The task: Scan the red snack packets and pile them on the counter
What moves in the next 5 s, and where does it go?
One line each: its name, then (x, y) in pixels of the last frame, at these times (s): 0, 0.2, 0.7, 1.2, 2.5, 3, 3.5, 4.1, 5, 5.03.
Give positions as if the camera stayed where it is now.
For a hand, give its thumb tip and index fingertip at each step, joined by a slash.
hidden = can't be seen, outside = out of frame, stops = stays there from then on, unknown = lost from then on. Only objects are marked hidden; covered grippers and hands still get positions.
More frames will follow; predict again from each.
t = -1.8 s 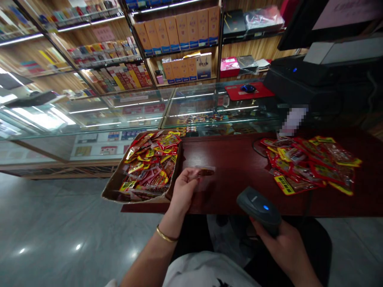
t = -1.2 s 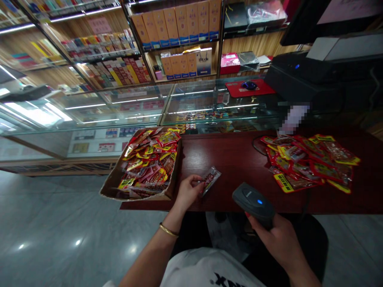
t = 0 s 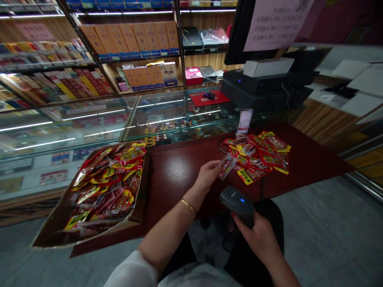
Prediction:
dark gray handheld barcode scanner: (238, 203) (241, 203) (223, 203) (218, 205) (220, 207) (220, 207) (221, 206) (222, 207) (215, 216) (215, 216)
slim clear and red snack packet: (227, 166) (253, 147) (259, 148) stops
red snack packet with yellow ends: hidden hidden hidden hidden (170, 193) (172, 192) (172, 187) (171, 185) (172, 194) (172, 194)
left hand: (227, 167)/(224, 163) (248, 148)/(247, 145) (145, 186)/(149, 179) (123, 182)/(128, 183) (171, 211)/(176, 199) (171, 201)/(168, 188) (168, 199)/(169, 188) (171, 189)/(174, 184) (174, 188)/(177, 189) (174, 188)/(177, 189)
right hand: (234, 214)/(234, 213) (238, 214)/(237, 213) (219, 215)/(222, 212) (214, 219)/(217, 216) (217, 220)/(217, 218) (217, 220)/(217, 218) (219, 219)/(219, 217) (219, 219)/(220, 216) (217, 227)/(214, 220) (217, 227)/(214, 221)

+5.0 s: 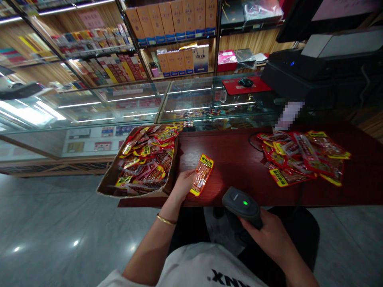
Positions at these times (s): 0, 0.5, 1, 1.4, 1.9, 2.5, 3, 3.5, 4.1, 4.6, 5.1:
dark gray handheld barcode scanner: (242, 206) (268, 206) (270, 205) (244, 197) (245, 200) (250, 199) (251, 199) (243, 199) (243, 200) (255, 200) (278, 208)
red snack packet with yellow ends: (202, 175) (250, 163) (287, 139) hidden hidden hidden hidden hidden hidden hidden hidden
red snack packet with yellow ends: hidden hidden hidden hidden hidden (177, 165) (198, 169) (204, 165) (201, 164) (226, 160) (294, 137)
left hand: (203, 171)/(205, 172) (249, 163)/(249, 158) (253, 151)/(256, 147) (145, 167)/(143, 159) (138, 167)/(139, 167) (158, 165)/(159, 163) (190, 171)/(191, 169) (195, 168)/(196, 165) (191, 168)/(192, 165) (214, 163)/(215, 160) (285, 139)/(285, 138)
right hand: (244, 217)/(239, 210) (265, 216)/(260, 210) (267, 216)/(264, 214) (240, 208)/(240, 204) (242, 213)/(241, 209) (245, 212)/(246, 207) (247, 211)/(246, 207) (240, 210)/(238, 207) (239, 212)/(239, 212) (252, 211)/(248, 208) (271, 217)/(267, 215)

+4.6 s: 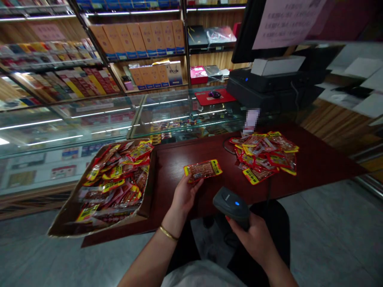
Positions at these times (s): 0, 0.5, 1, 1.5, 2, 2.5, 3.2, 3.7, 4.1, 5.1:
dark gray handheld barcode scanner: (232, 206) (252, 209) (225, 202) (226, 206) (230, 204) (234, 205) (227, 204) (230, 202) (230, 203) (248, 204)
red snack packet with yellow ends: (203, 170) (254, 141) hidden hidden hidden hidden hidden hidden hidden hidden
red snack packet with yellow ends: hidden hidden hidden hidden (148, 181) (188, 194) (190, 193) (193, 188) (192, 188) (245, 152)
left hand: (192, 175)/(192, 171) (248, 144)/(248, 143) (99, 199)/(101, 192) (113, 190)/(115, 194) (124, 183)/(129, 182) (181, 199)/(182, 195) (183, 200)/(185, 188) (184, 190)/(187, 184) (183, 190)/(186, 182) (238, 151)/(238, 144)
right hand: (230, 218)/(227, 215) (246, 219)/(244, 217) (220, 216)/(222, 214) (220, 221)/(223, 221) (224, 217)/(227, 215) (229, 218)/(230, 215) (224, 216)/(226, 218) (227, 214)/(229, 219) (227, 215)/(228, 216) (244, 215)/(243, 211)

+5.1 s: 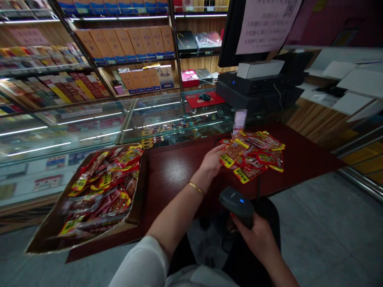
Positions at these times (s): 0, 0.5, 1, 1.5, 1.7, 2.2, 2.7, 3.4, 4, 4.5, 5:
dark gray handheld barcode scanner: (237, 204) (231, 204) (212, 207) (221, 210) (221, 210) (220, 209) (204, 212) (203, 212) (223, 207) (247, 208) (222, 212)
red snack packet with yellow ends: (234, 152) (253, 157) stops
slim clear and red snack packet: hidden hidden hidden (84, 200) (168, 187) (182, 187) (180, 184) (177, 183) (193, 184) (239, 170) (235, 177)
left hand: (227, 152)/(227, 145) (169, 180)/(172, 172) (108, 206)/(88, 195) (74, 219)/(78, 199) (162, 191)/(161, 180) (180, 191)/(177, 181) (169, 184)/(172, 177) (166, 182)/(172, 179) (184, 183)/(184, 177) (236, 175)/(231, 161) (97, 217)/(99, 206)
right hand: (233, 215)/(233, 211) (225, 218)/(228, 216) (208, 223)/(210, 219) (214, 225)/(218, 220) (216, 225)/(219, 220) (215, 222)/(216, 218) (203, 226)/(202, 222) (201, 225)/(201, 221) (218, 217)/(217, 213) (239, 218)/(237, 216) (215, 228)/(218, 228)

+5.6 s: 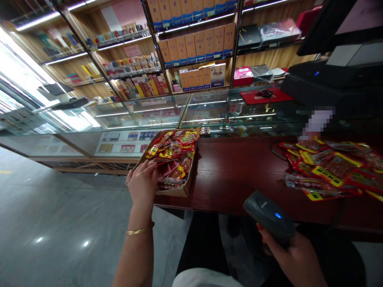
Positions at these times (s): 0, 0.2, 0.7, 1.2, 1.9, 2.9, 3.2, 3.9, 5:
dark gray handheld barcode scanner: (269, 215) (270, 215) (279, 216) (267, 217) (275, 218) (267, 210) (270, 209) (271, 206) (325, 229)
small red snack packet: (160, 165) (166, 159) (228, 173) (237, 179) (239, 193) (226, 164) (226, 163) (227, 163) (318, 145)
left hand: (156, 168)/(158, 165) (149, 166)/(149, 163) (220, 172)/(220, 172) (228, 174)/(230, 175) (232, 195)/(237, 179) (225, 168)/(225, 162) (225, 167)/(224, 162) (226, 168)/(225, 162) (334, 152)/(335, 148)
right hand: (259, 229)/(260, 228) (261, 229)/(261, 228) (269, 228)/(269, 231) (264, 229)/(261, 222) (270, 230)/(266, 224) (262, 222)/(261, 220) (264, 218)/(263, 220) (264, 215)/(264, 219) (310, 235)/(306, 241)

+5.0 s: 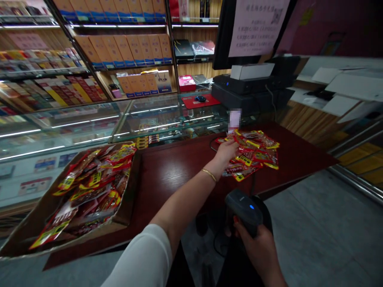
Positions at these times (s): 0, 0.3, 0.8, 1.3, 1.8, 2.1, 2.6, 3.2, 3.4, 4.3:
dark gray handheld barcode scanner: (244, 209) (234, 210) (209, 216) (214, 215) (220, 212) (213, 203) (207, 198) (216, 200) (227, 202) (207, 209)
red snack packet with yellow ends: (55, 227) (55, 227) (101, 210) (138, 197) (169, 186) (171, 186) (175, 186) (176, 181) (202, 164) hidden
left hand: (241, 145)/(242, 142) (198, 167)/(202, 160) (70, 225)/(63, 214) unknown
right hand: (235, 220)/(236, 225) (226, 222)/(228, 225) (199, 233)/(205, 231) (205, 232)/(210, 234) (211, 227)/(214, 228) (206, 216)/(209, 216) (201, 208)/(204, 209) (210, 210)/(211, 210) (221, 211)/(222, 215) (199, 224)/(206, 226)

